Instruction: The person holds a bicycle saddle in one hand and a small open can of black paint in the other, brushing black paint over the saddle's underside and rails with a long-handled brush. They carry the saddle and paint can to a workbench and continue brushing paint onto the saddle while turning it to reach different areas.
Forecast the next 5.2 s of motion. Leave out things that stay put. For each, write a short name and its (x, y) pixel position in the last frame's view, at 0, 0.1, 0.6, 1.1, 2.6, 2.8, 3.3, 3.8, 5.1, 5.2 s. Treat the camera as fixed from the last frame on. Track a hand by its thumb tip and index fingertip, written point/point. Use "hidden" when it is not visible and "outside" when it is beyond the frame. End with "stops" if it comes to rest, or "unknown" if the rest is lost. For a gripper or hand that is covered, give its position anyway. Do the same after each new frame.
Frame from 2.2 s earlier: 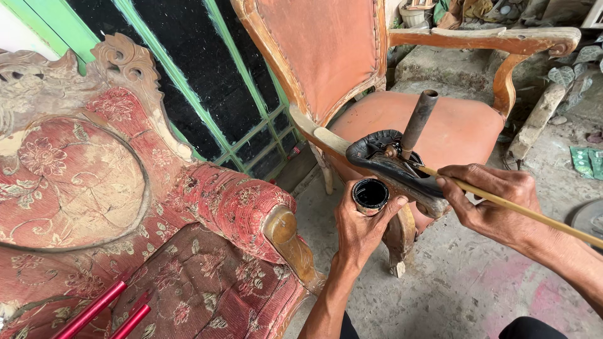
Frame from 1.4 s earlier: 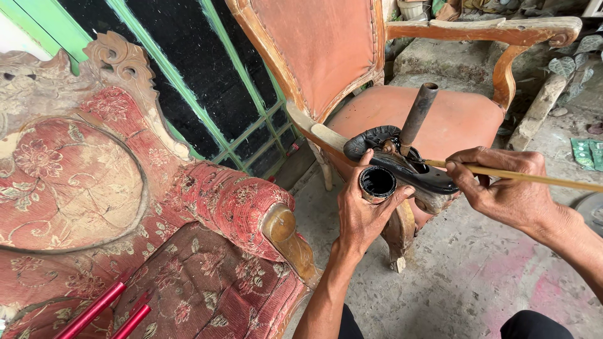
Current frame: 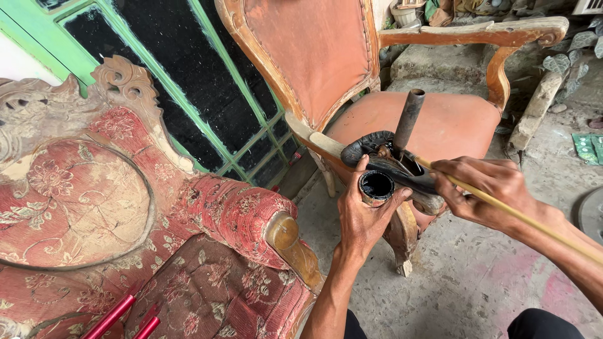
long wooden-handled paintbrush: (504, 207) (502, 206) (511, 208) (506, 199) (521, 205) (519, 198) (519, 187) (512, 171) (514, 199) (515, 196)
right hand: (443, 181)/(440, 176) (445, 177)/(444, 171) (444, 173)/(438, 167) (450, 184)/(449, 184) (446, 176)/(437, 175) (448, 176)/(440, 177) (440, 174)/(437, 173) (451, 161)/(447, 162) (442, 178)/(439, 177) (440, 176)/(436, 173)

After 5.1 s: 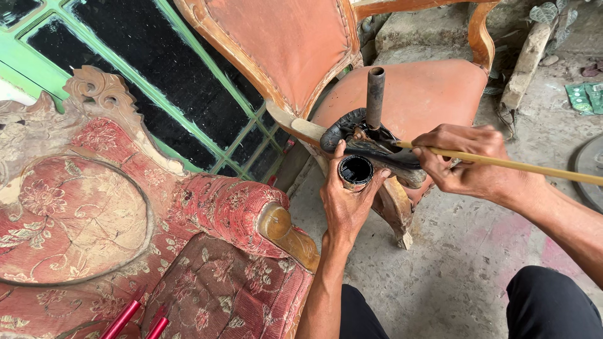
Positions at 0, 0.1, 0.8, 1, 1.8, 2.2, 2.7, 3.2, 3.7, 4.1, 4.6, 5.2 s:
long wooden-handled paintbrush: (495, 162) (495, 159) (494, 155) (494, 160) (495, 151) (496, 152) (490, 167) (494, 163) (481, 148) (461, 111) (458, 107) (480, 124)
right hand: (422, 149)/(419, 148) (420, 147)/(416, 144) (433, 144)/(434, 145) (429, 151)/(424, 151) (428, 144)/(427, 142) (436, 135)/(437, 135) (418, 148)/(420, 149) (428, 145)/(430, 144) (421, 142)/(425, 139) (399, 140)/(399, 141) (390, 144)/(393, 142) (445, 127)/(441, 131)

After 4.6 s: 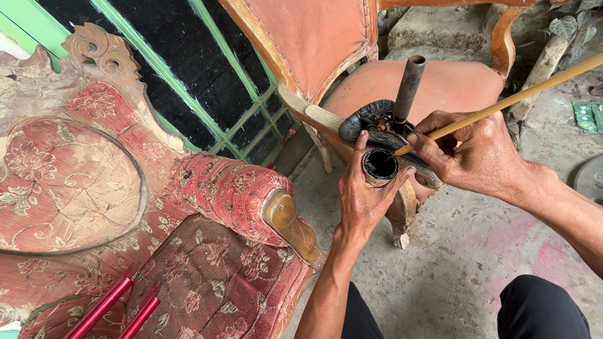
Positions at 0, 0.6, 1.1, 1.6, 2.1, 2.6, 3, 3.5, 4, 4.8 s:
long wooden-handled paintbrush: (496, 107) (516, 127) (510, 155) (512, 147) (512, 143) (517, 128) (517, 117) (513, 135) (506, 141) (506, 147)
right hand: (417, 140)/(419, 138) (478, 127)/(471, 132) (453, 151)/(450, 146) (460, 142)/(457, 144) (462, 145)/(463, 144) (463, 139)/(465, 137) (464, 131)/(466, 132) (473, 129)/(470, 127) (446, 131)/(447, 131) (459, 139)/(467, 144)

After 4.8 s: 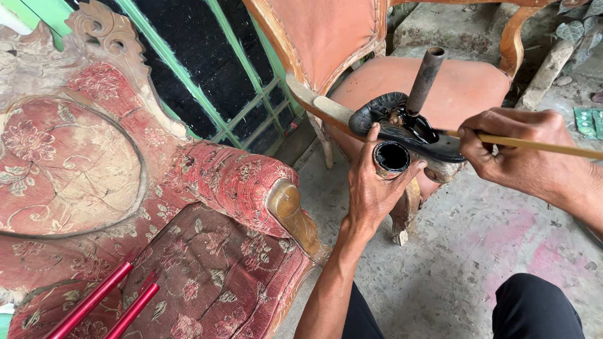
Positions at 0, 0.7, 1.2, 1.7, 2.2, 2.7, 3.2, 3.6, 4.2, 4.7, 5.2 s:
long wooden-handled paintbrush: (518, 143) (512, 151) (504, 158) (494, 149) (483, 131) (483, 124) (464, 100) (474, 108) (475, 121) (485, 132) (488, 129)
right hand: (471, 134)/(478, 140) (461, 148)/(456, 144) (444, 148)/(444, 143) (445, 140)/(443, 136) (442, 121)/(447, 118) (447, 120)/(444, 116) (428, 102)/(430, 103) (439, 111)/(438, 109) (436, 122)/(436, 119) (446, 128)/(446, 125) (450, 128)/(447, 125)

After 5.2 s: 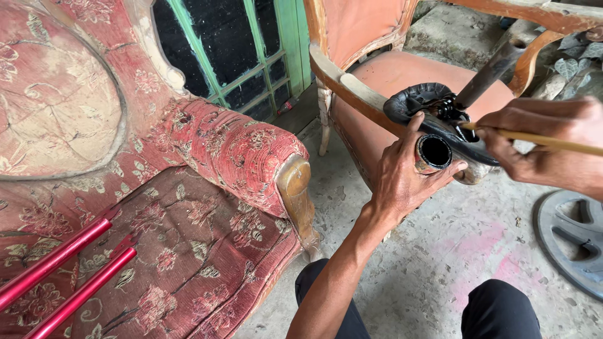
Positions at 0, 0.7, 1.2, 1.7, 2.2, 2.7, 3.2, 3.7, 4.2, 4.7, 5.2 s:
long wooden-handled paintbrush: (532, 138) (485, 56) (445, 45) (470, 42) (481, 38) (489, 38) (486, 45) (494, 46) (517, 123) (521, 203) (493, 226)
left hand: (465, 169)/(422, 110) (464, 169)/(421, 109) (464, 171)/(421, 111) (464, 171)/(420, 110) (463, 171)/(419, 111) (463, 170)/(421, 111) (461, 172)/(421, 110) (461, 171)/(422, 110) (463, 170)/(422, 110) (458, 172)/(418, 113) (453, 174)/(418, 112)
right hand: (493, 131)/(488, 127) (455, 81)/(462, 74) (437, 72)/(443, 64) (455, 60)/(463, 51) (464, 58)/(471, 54) (471, 51)/(480, 49) (463, 75)/(468, 68) (456, 83)/(460, 77) (492, 128)/(482, 126) (479, 173)/(465, 159) (468, 182)/(450, 158)

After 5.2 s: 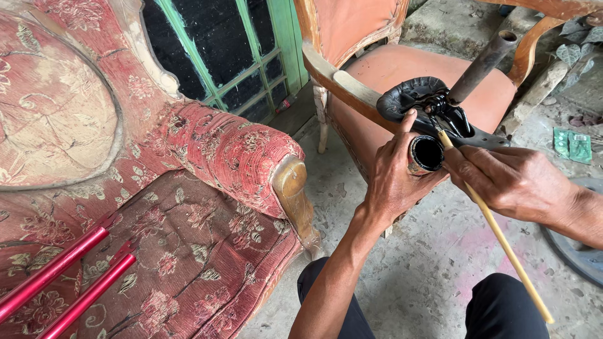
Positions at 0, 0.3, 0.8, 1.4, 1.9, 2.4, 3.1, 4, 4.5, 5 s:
black bicycle saddle with seat post: (438, 116) (438, 116) (439, 116) (440, 117) (438, 120) (439, 117) (438, 124) (416, 114) (417, 119) (430, 122)
small open can of black paint: (425, 154) (426, 154) (427, 155) (428, 155) (425, 158) (424, 157) (412, 157) stops
long wooden-handled paintbrush: (492, 221) (498, 224) (523, 221) (448, 39) (414, 44) (447, 35) (461, 33) (451, 93) (474, 90) (482, 58)
left hand: (450, 169)/(412, 107) (451, 169)/(413, 107) (457, 171)/(413, 109) (459, 170)/(411, 108) (456, 172)/(410, 110) (456, 171)/(410, 108) (443, 169)/(395, 110) (435, 169)/(397, 121) (439, 167)/(400, 116) (438, 168)/(394, 116)
right hand: (466, 177)/(446, 153) (463, 173)/(454, 149) (473, 165)/(468, 149) (437, 61)/(440, 49) (416, 72)/(423, 63) (434, 67)/(439, 55) (440, 79)/(439, 79) (422, 109)/(419, 106) (429, 100)/(426, 99) (432, 86)/(430, 83)

